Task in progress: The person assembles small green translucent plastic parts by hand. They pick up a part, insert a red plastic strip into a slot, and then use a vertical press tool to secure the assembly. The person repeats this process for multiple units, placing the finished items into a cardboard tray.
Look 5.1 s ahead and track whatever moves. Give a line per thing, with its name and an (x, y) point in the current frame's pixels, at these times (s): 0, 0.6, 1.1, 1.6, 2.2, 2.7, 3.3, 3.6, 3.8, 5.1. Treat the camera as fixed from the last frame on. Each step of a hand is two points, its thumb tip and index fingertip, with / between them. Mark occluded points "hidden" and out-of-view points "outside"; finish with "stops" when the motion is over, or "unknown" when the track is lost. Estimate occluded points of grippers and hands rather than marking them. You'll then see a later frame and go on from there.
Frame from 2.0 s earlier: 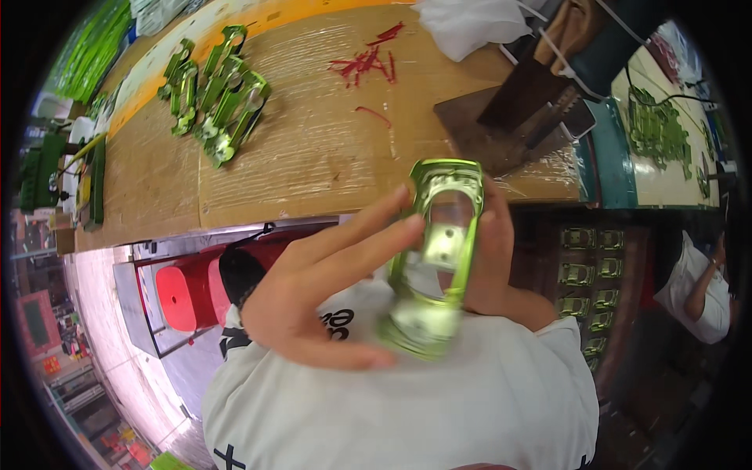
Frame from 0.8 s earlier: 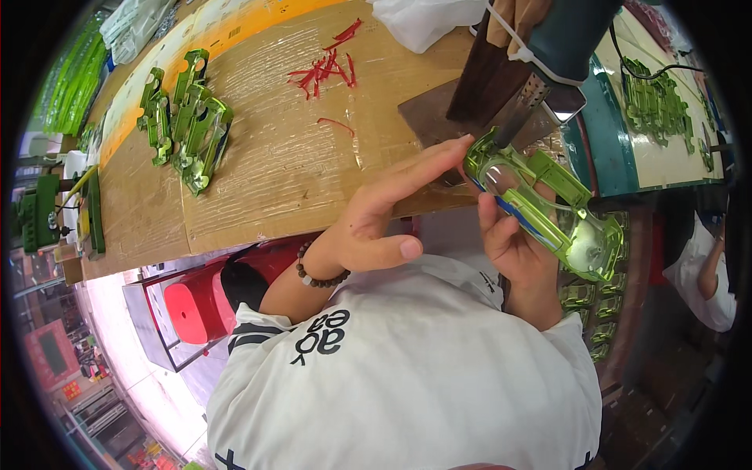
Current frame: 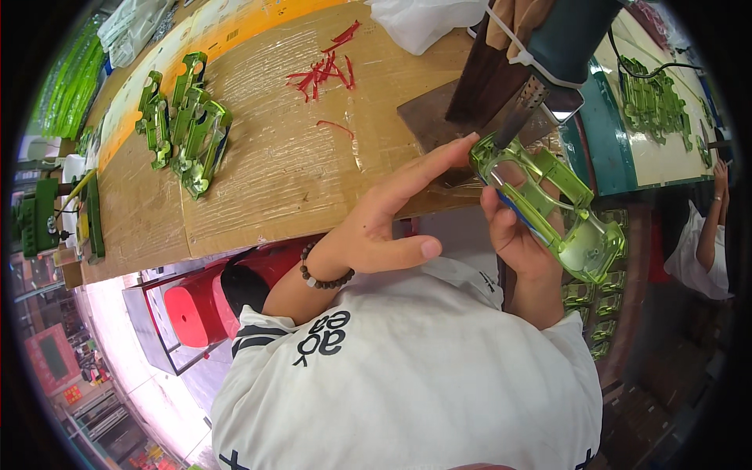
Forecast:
green toy car shell: (548, 209) (552, 204) (556, 204) (557, 206) (605, 140) (641, 95) hidden hidden hidden hidden
green toy car shell: (206, 149) (206, 149) (206, 149) (206, 149) (206, 149) (206, 149) (236, 167) (253, 182) (304, 181) (339, 277)
red plastic strip: (336, 125) (336, 125) (336, 125) (336, 125) (336, 125) (341, 127) (349, 130) (354, 132) (370, 142) (423, 278)
left hand: (440, 247)/(461, 147) (460, 261)/(478, 136) (463, 264)/(481, 136) (469, 264)/(485, 136) (404, 193)/(400, 102) (366, 172)/(350, 116) (264, 183)/(243, 171) (269, 219)/(295, 177) (325, 220)/(343, 193) (319, 259)/(386, 275)
right hand: (547, 165)/(508, 143) (558, 160)/(521, 134) (563, 159)/(525, 134) (567, 165)/(532, 140) (613, 131)/(606, 113) (635, 89)/(651, 80) (347, 132)/(339, 126) (373, 137)/(362, 125) (395, 141)/(378, 135) (448, 316)/(446, 278)

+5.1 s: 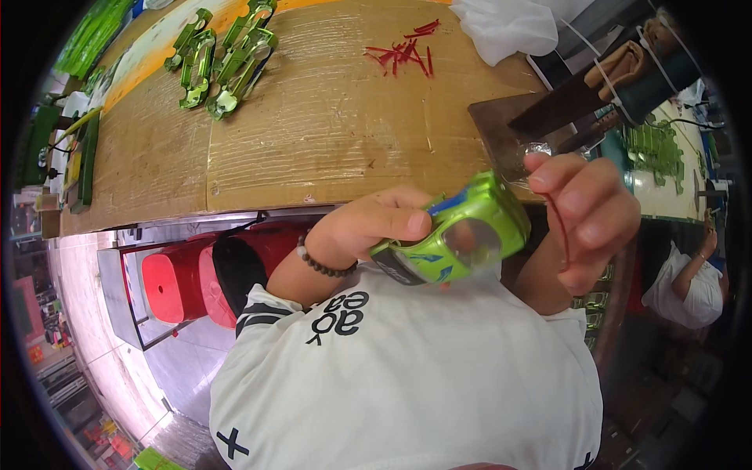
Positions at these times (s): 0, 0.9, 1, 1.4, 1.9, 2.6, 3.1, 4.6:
green toy car shell: (452, 233) (466, 263) (471, 253) (480, 208) (568, 200) (588, 203) (584, 209) (608, 180)
red plastic strip: (559, 226) (512, 231) (511, 224) hidden hidden hidden hidden hidden
left hand: (415, 219)/(457, 248) (393, 234)/(460, 261) (408, 244)/(450, 258) (470, 283)/(466, 212) (499, 198)/(496, 151) (507, 206)/(524, 161) (500, 202)/(518, 160) (468, 154)/(481, 124)
right hand: (549, 270)/(572, 228) (525, 290)/(526, 250) (521, 278)/(528, 239) (485, 233)/(521, 164) (560, 182)/(530, 163) (565, 180)/(533, 156) (568, 178)/(534, 156) (617, 161)/(610, 144)

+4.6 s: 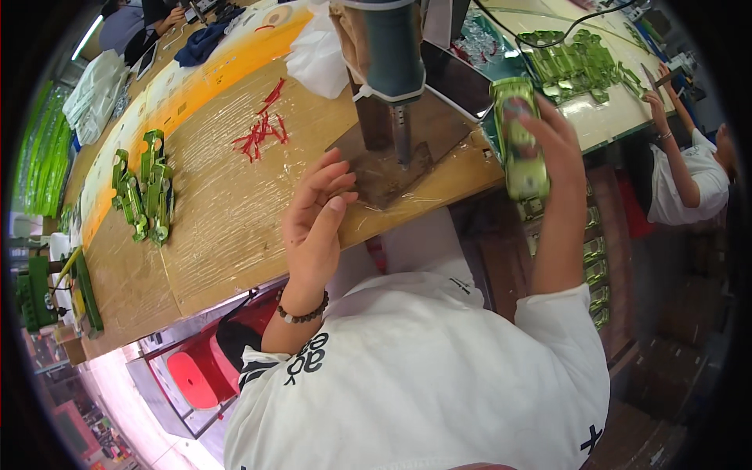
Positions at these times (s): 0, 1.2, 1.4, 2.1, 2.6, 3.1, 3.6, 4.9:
green toy car shell: (160, 203) (160, 203) (160, 203) (190, 223) (211, 234) (249, 249) (238, 255) (463, 206)
red plastic strip: hidden hidden hidden hidden (231, 178) (244, 227) (251, 226) hidden
left hand: (335, 199)/(340, 163) (168, 181)/(132, 159) (179, 186)/(153, 151) (197, 244)/(193, 229) (237, 262)/(226, 245) (283, 277)/(275, 256) (278, 275)/(271, 253) (378, 230)/(374, 171)
right hand: (527, 110)/(517, 94) (619, 130)/(630, 131) (389, 246)/(384, 242) (248, 180)/(248, 171) (247, 188)/(236, 177) (273, 237)/(236, 229) (293, 233)/(245, 231) (449, 169)/(402, 164)

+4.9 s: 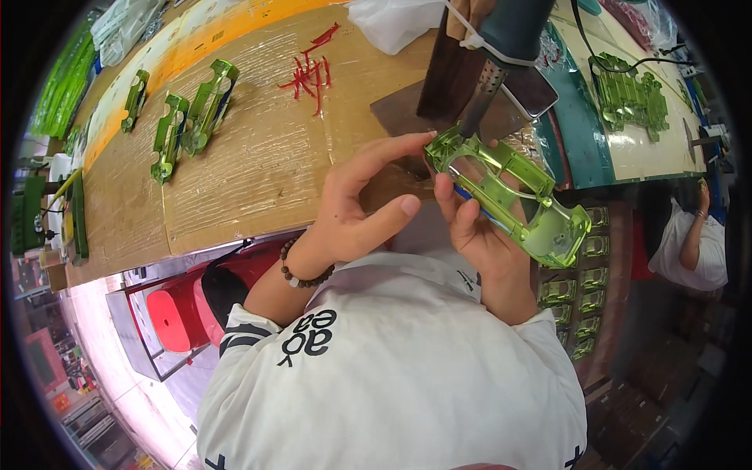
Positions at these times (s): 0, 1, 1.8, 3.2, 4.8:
green toy car shell: (508, 197) (512, 194) (516, 195) (569, 370) hidden
green toy car shell: (210, 107) (210, 107) (210, 107) (210, 107) (249, 159)
left hand: (413, 202)/(420, 138) (405, 221)/(424, 142) (435, 216)/(440, 125) (309, 121)/(328, 78) (256, 190)/(246, 174)
right hand: (494, 157)/(449, 138) (497, 147)/(452, 137) (534, 151)/(494, 122) (581, 371)/(580, 370) (327, 108)/(332, 98)

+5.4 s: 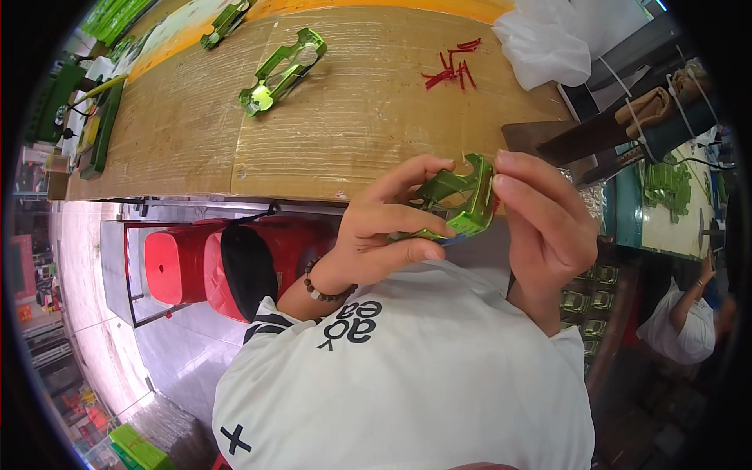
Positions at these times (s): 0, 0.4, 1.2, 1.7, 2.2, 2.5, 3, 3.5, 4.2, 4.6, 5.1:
green toy car shell: (447, 202) (467, 207) (479, 314) (474, 287) (477, 212) (515, 249) (582, 236) (588, 238) (590, 239) (594, 236) (595, 237)
red plastic strip: (496, 197) (505, 201) (532, 325) (505, 264) hidden hidden hidden hidden hidden hidden hidden
left hand: (438, 262)/(447, 233) (450, 265)/(459, 232) (425, 262)/(462, 283) (414, 248)/(469, 257) (464, 255)/(474, 218) (462, 249)/(475, 205) (525, 212)/(543, 172) (523, 235)/(550, 175) (531, 235)/(547, 175) (541, 233)/(560, 170) (539, 236)/(560, 171)
right hand: (503, 189)/(499, 178) (492, 224)/(515, 198) (527, 353)/(543, 326) (518, 313)/(525, 274) (498, 233)/(516, 170) (531, 206)/(489, 193) (582, 211)/(567, 188) (582, 202)/(565, 173) (586, 208)/(580, 180) (595, 212)/(592, 182) (597, 210)/(595, 183)

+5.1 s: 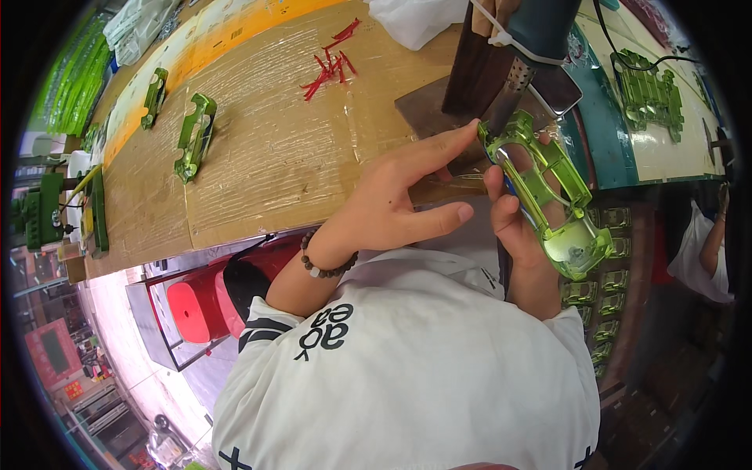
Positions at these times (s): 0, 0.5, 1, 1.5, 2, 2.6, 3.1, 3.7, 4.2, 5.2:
green toy car shell: (544, 196) (546, 194) (573, 175) (605, 86) (632, 73) hidden hidden hidden hidden hidden
green toy car shell: (195, 137) (195, 137) (195, 137) (195, 137) (195, 137) (195, 137) (217, 132) (217, 153) (275, 164) (285, 180)
green toy car shell: (154, 98) (154, 98) (154, 98) (154, 98) (154, 98) (175, 95) (179, 120) (169, 133) stops
red plastic strip: hidden hidden hidden hidden hidden hidden hidden hidden (312, 122) (305, 149)
left hand: (462, 215)/(472, 127) (466, 215)/(473, 129) (408, 178)/(416, 126) (408, 169)/(420, 128) (272, 132)/(255, 98) (181, 108)/(181, 101) (241, 153)/(200, 117) (238, 166)/(204, 136) (302, 200)/(281, 132) (307, 219)/(294, 142)
right hand: (552, 156)/(534, 125) (555, 157)/(528, 126) (602, 151)/(560, 120) (607, 75)/(618, 73) (628, 73)/(635, 72) (527, 272)/(540, 269) (322, 59)/(324, 49) (330, 95)/(331, 90) (318, 133)/(309, 101) (321, 161)/(307, 138)

